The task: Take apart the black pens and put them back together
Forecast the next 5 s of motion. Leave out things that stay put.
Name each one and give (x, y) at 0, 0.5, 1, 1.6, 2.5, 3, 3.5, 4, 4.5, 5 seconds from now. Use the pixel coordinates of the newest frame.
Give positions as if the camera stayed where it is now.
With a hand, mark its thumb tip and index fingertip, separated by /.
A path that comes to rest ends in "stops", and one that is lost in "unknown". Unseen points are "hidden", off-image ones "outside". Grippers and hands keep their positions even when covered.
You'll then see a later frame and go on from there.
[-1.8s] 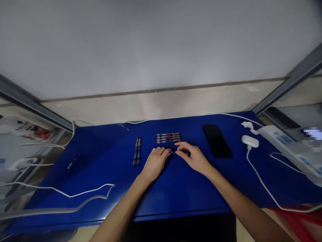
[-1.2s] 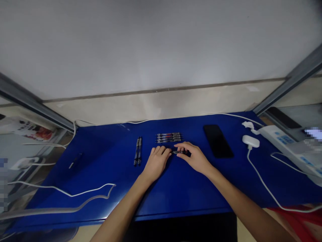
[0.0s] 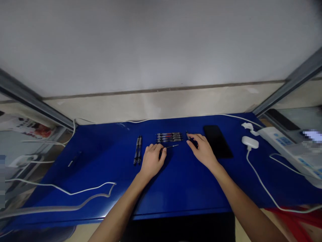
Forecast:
right hand: (189, 141)/(187, 136) (180, 148)/(181, 155) (181, 148)/(180, 148) (182, 146)/(182, 153) (182, 147)/(181, 153) (182, 147)/(181, 147) stops

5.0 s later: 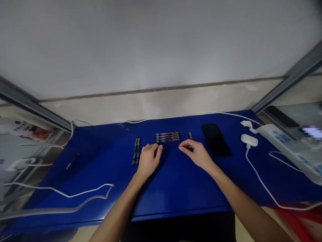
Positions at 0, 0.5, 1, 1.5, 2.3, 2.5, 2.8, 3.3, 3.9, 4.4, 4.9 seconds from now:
gray pen grip with tip: (190, 135) (190, 135) (190, 135) (190, 135) (190, 135) (190, 135) (190, 135) (190, 135) (189, 135) (189, 137) (182, 144)
right hand: (180, 147)/(180, 148) (180, 148)/(180, 149) (180, 148)/(180, 149) (180, 148)/(178, 146) (181, 147)/(180, 150) (180, 148)/(180, 150) (180, 147)/(180, 149) (180, 147)/(179, 149) (189, 140)/(187, 137) (194, 138)/(191, 137) (186, 142)/(183, 142)

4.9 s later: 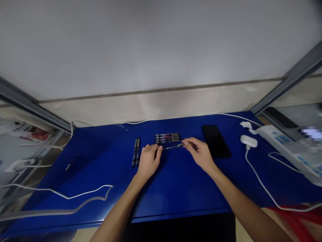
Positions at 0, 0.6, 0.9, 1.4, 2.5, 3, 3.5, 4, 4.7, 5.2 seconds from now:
black retractable pen (barrel with refill): (165, 149) (165, 149) (169, 153) (172, 155) (172, 155) (173, 156) (173, 155) (166, 153) (183, 153) (196, 145)
gray pen grip with tip: (181, 145) (178, 147) (177, 153) (178, 155) hidden hidden (179, 154) (178, 155) (176, 163) (187, 154)
left hand: (161, 148)/(159, 155) (163, 148)/(161, 155) (172, 157)/(171, 152) (171, 157)/(172, 156) (173, 158)/(174, 154) (172, 158)/(174, 155) (173, 158)/(174, 157) (171, 155)/(172, 153) (178, 161)/(181, 164) (168, 149)/(177, 155)
right hand: (185, 142)/(182, 142) (183, 145)/(180, 145) (177, 153)/(173, 150) (174, 156)/(176, 157) (175, 156)/(178, 162) (175, 157)/(176, 161) (177, 152)/(182, 162) (175, 155)/(171, 154) (193, 137)/(184, 148) (206, 131)/(207, 143)

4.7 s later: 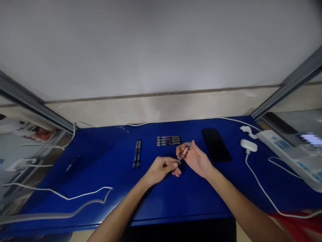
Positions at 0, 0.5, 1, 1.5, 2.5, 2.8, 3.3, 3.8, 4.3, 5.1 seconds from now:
black retractable pen (barrel with refill): (183, 155) (196, 148) (197, 148) (198, 146) (198, 146) (198, 147) (197, 146) (199, 149) stops
gray pen grip with tip: (177, 165) (188, 157) (189, 155) (190, 153) (190, 153) (189, 154) (189, 152) (192, 157) (192, 159) (192, 156)
left hand: (179, 164)/(181, 167) (169, 151)/(178, 158) (164, 149)/(167, 158) (166, 153)/(162, 163) stops
right hand: (194, 140)/(185, 150) (207, 135)/(207, 147) (209, 136)/(211, 146) (212, 134)/(211, 145) (210, 133)/(211, 145) (210, 134)/(211, 145) (209, 133)/(207, 141) (209, 133)/(209, 146) (209, 135)/(210, 147) (213, 134)/(212, 146)

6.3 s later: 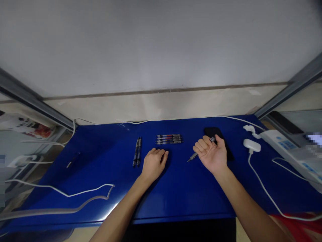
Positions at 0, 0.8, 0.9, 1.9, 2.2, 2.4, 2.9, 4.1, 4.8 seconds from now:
black retractable pen (barrel with refill): (202, 149) (201, 150) (202, 149) (202, 149) (202, 149) (203, 148) (201, 148) (171, 150) (149, 146)
gray pen grip with tip: (193, 157) (192, 157) (193, 157) (192, 156) (192, 155) (193, 154) (192, 155) (183, 155) (152, 157)
left hand: (167, 153)/(163, 161) (167, 153)/(164, 161) (167, 153)/(163, 161) (167, 153)/(164, 161) (167, 152)/(164, 161) (167, 153)/(164, 161) (168, 153)/(165, 161) (157, 143)/(161, 145) (151, 144)/(149, 151)
right hand: (214, 135)/(214, 147) (213, 136)/(214, 147) (214, 135)/(214, 147) (214, 137)/(215, 148) (215, 137)/(215, 148) (218, 136)/(216, 147) (215, 133)/(212, 146) (178, 155)/(183, 163) (175, 162)/(181, 169)

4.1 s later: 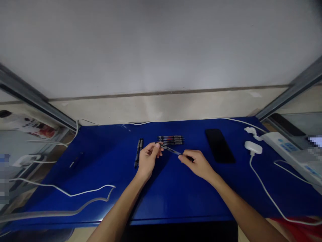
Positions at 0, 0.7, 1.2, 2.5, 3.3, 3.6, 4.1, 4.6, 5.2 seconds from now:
black retractable pen (barrel with refill): (172, 151) (151, 147) (150, 147) (145, 146) (142, 153) stops
gray pen grip with tip: (184, 156) (154, 158) hidden hidden hidden hidden (141, 162) stops
black retractable pen: (172, 144) (172, 144) (172, 144) (172, 144) (171, 144) (173, 147) (173, 155) stops
left hand: (159, 144)/(163, 146) (152, 145)/(150, 152) (152, 148)/(149, 152) (145, 148)/(143, 152) (147, 147)/(141, 144) (158, 148)/(153, 140) (168, 156)/(169, 155) (170, 157)/(171, 158) (170, 157)/(172, 156)
right hand: (180, 156)/(184, 164) (176, 162)/(182, 170) (178, 159)/(184, 168) (179, 158)/(183, 167) (181, 155)/(177, 153) (184, 151)/(180, 147) (180, 155)/(178, 154) (180, 157)/(177, 158) (181, 154)/(179, 152)

